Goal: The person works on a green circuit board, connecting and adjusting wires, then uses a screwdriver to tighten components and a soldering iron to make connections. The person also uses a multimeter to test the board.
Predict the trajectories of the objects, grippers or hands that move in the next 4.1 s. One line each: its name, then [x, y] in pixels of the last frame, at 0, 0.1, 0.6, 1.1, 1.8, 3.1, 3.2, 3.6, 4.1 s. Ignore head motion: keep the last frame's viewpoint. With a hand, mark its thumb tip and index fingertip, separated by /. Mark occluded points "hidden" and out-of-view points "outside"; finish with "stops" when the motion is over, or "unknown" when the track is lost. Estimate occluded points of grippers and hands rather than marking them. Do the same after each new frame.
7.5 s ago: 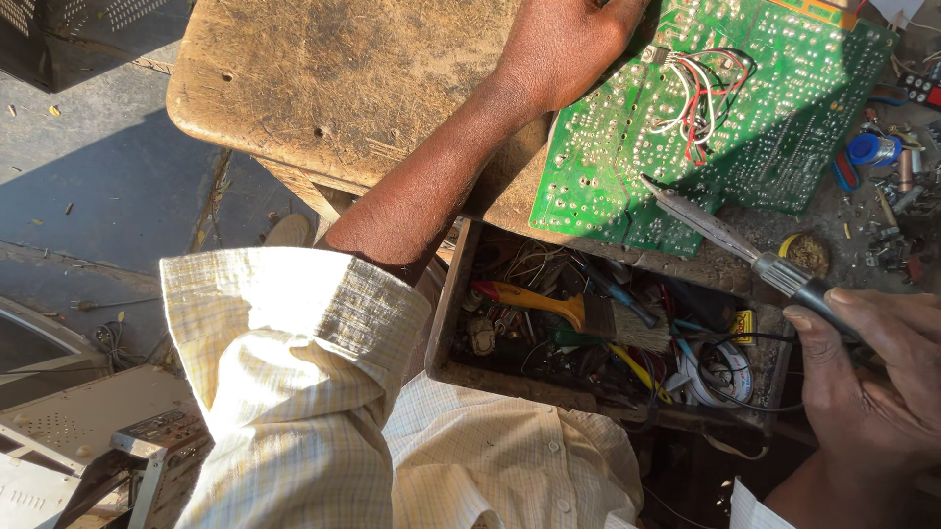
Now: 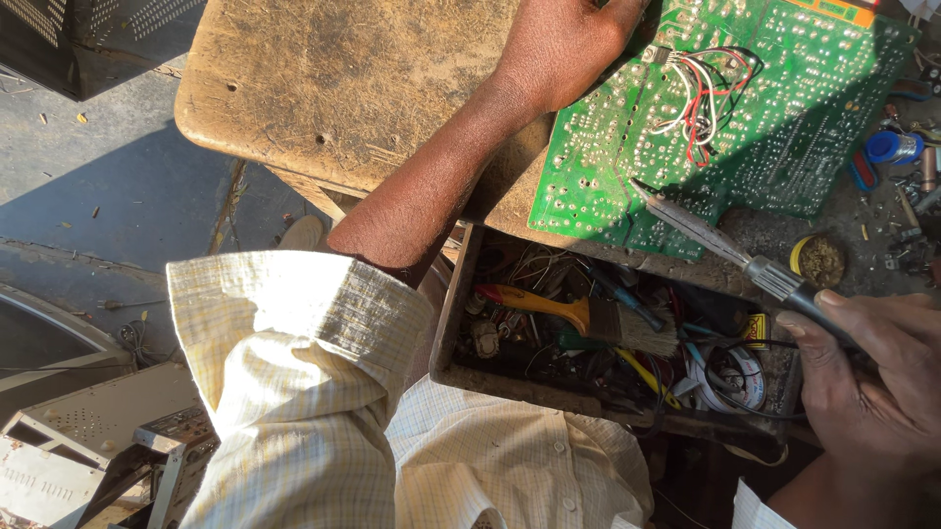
soldering iron with black handle: [767, 275] [767, 272] [797, 268] [779, 274] [789, 287] [934, 417] [900, 384] [851, 327] [797, 307]
left hand: outside outside outside [685, 37]/outside [678, 42]/outside unknown
right hand: [797, 321]/[830, 304] [797, 318]/[831, 307] [836, 313]/[861, 305] [817, 316]/[837, 308] [832, 334]/[855, 327] outside [928, 446]/outside [888, 396]/[905, 386] [830, 359]/[866, 359]

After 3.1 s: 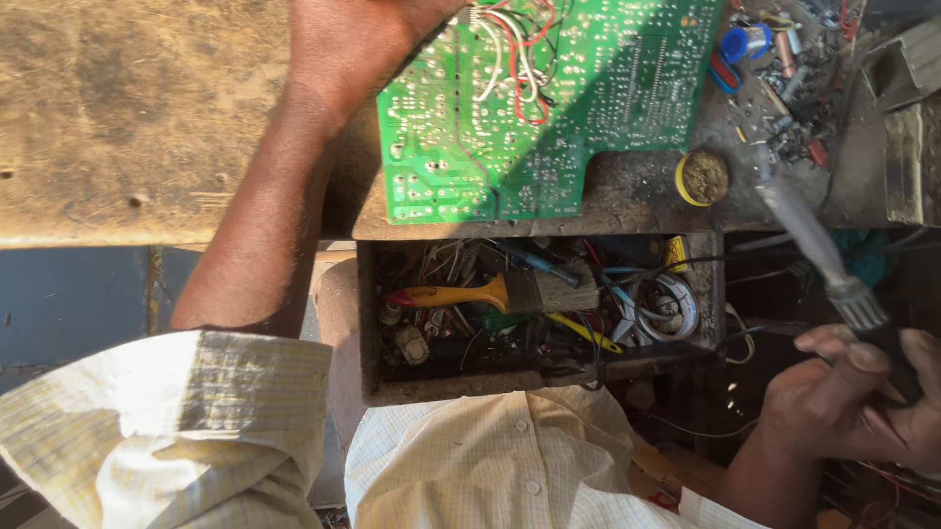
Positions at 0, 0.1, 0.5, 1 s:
soldering iron with black handle: [845, 291] [812, 268] [758, 227] [700, 225]
right hand: [868, 336]/[889, 326] [847, 319]/[865, 309] [803, 284]/[815, 270] [740, 267]/[769, 258]

